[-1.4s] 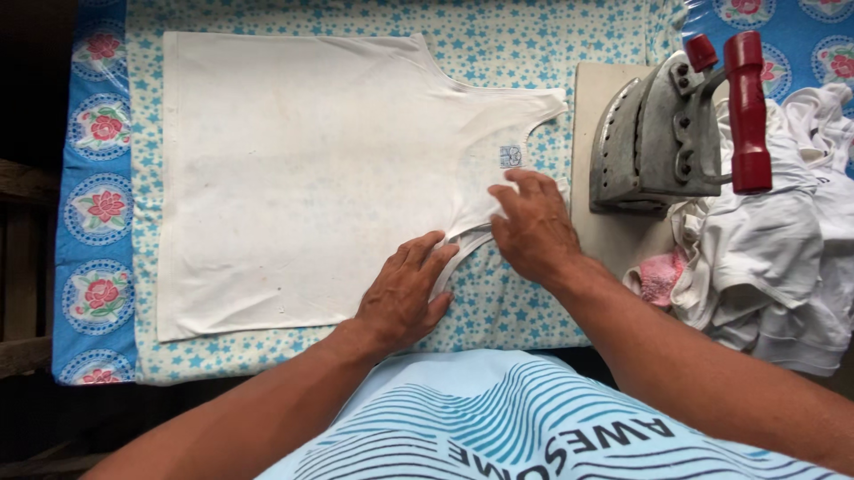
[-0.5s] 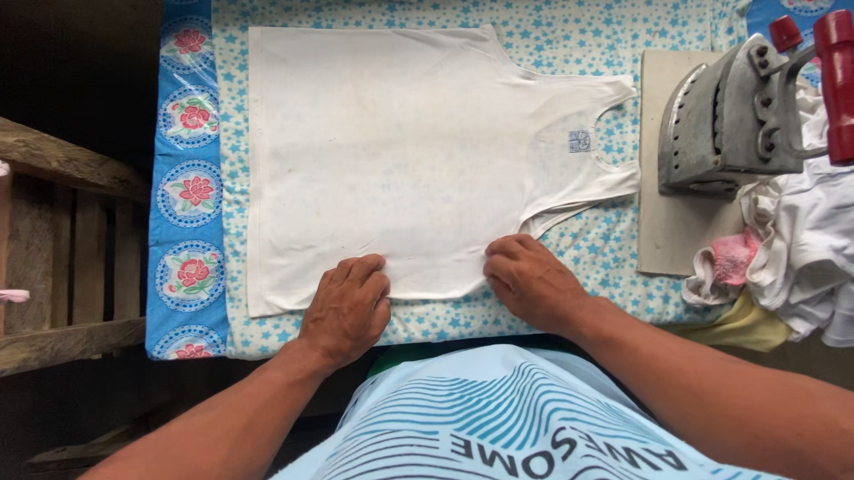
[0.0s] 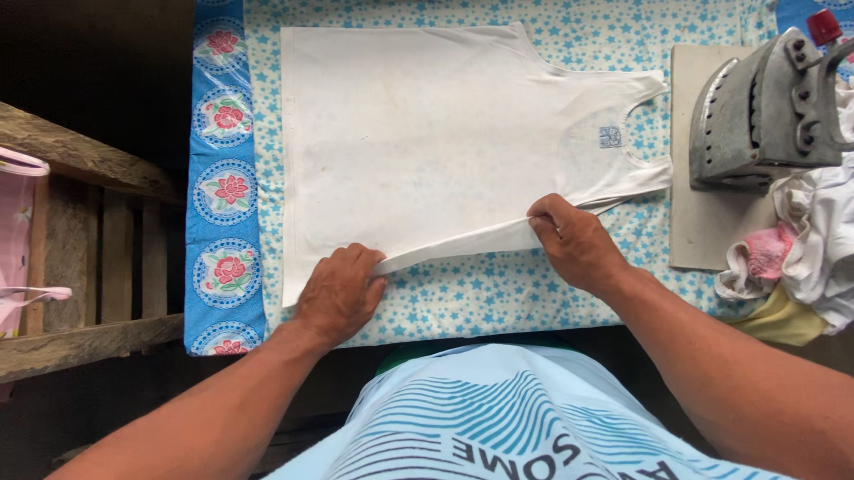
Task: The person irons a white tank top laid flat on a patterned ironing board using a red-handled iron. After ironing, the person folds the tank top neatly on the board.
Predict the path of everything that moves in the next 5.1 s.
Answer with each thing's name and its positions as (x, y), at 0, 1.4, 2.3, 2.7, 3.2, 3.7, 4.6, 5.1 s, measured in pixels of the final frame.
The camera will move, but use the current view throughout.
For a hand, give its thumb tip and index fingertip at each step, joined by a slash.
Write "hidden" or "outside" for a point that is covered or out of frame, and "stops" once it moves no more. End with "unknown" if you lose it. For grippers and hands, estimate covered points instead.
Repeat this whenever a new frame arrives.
white tank top: (438, 149) (455, 111) (463, 63) (454, 38) (447, 38) (461, 111) (457, 182) (462, 162)
left hand: (382, 283)/(381, 263) (350, 179)/(346, 165) outside outside outside (322, 149)/(330, 158) (329, 228)/(333, 243) (327, 138)/(325, 147)
right hand: (535, 222)/(534, 221) (543, 108)/(552, 113) (546, 15)/(561, 26) outside outside (556, 138)/(571, 146) (554, 216)/(566, 227) (565, 116)/(577, 125)

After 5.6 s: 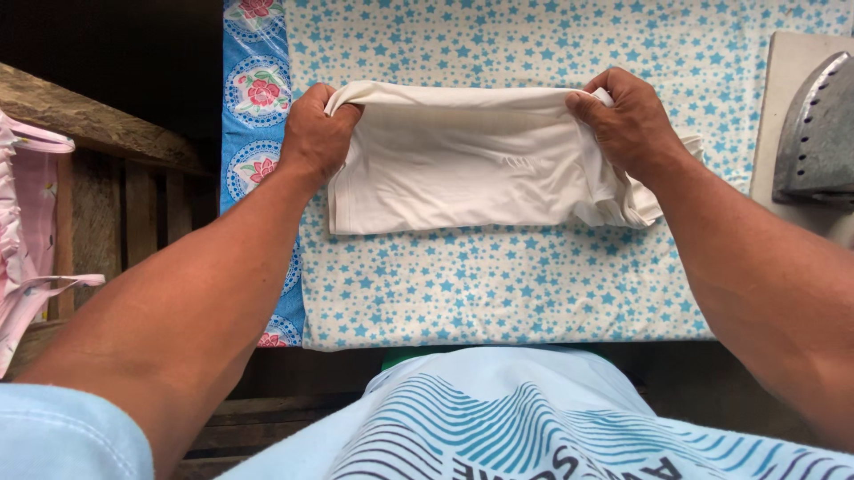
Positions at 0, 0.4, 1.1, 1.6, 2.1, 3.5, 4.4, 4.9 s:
white tank top: (480, 160) (474, 145) (475, 117) (477, 132) (482, 155) (491, 163) (490, 152) (497, 151)
left hand: (359, 103)/(350, 111) (354, 70)/(335, 64) (335, 24)/(324, 16) (338, 41)/(327, 35) (361, 156)/(325, 139) (363, 208)/(349, 216) (359, 204)/(353, 211) (366, 226)/(353, 246)
right hand: (570, 97)/(581, 102) (573, 65)/(580, 67) (591, 15)/outside (590, 29)/(602, 24) (598, 126)/(623, 119) (636, 190)/(640, 195) (620, 205)/(616, 205) (597, 205)/(598, 199)

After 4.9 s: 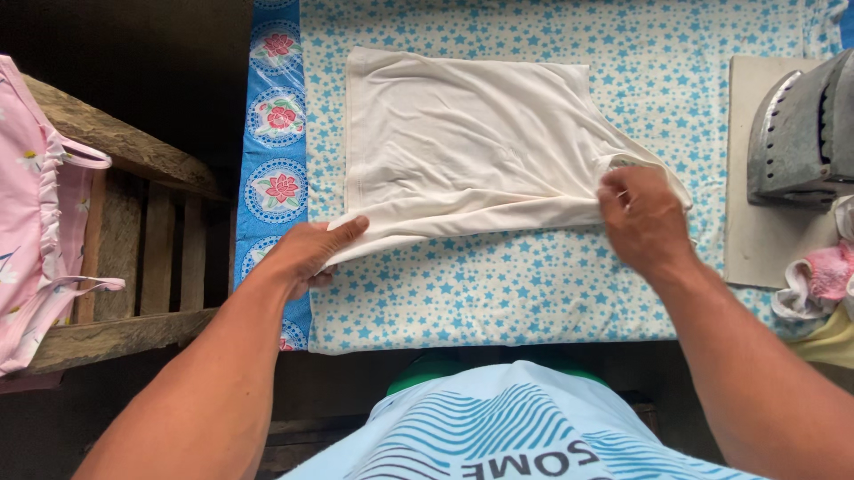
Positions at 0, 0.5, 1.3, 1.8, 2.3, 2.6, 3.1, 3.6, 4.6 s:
left hand: (367, 224)/(354, 245) (389, 218)/(385, 231) (413, 223)/(406, 213) (392, 238)/(384, 241) (389, 234)/(356, 195) (405, 256)/(389, 241) (377, 252)/(369, 244) (407, 259)/(397, 231) (439, 224)/(435, 207)
right hand: (599, 199)/(599, 193) (452, 233)/(444, 242) (452, 208)/(458, 210) (447, 248)/(450, 232) (466, 226)/(467, 221) (471, 241)/(471, 235) (506, 238)/(507, 212) (508, 231)/(510, 221) (475, 201)/(476, 203)

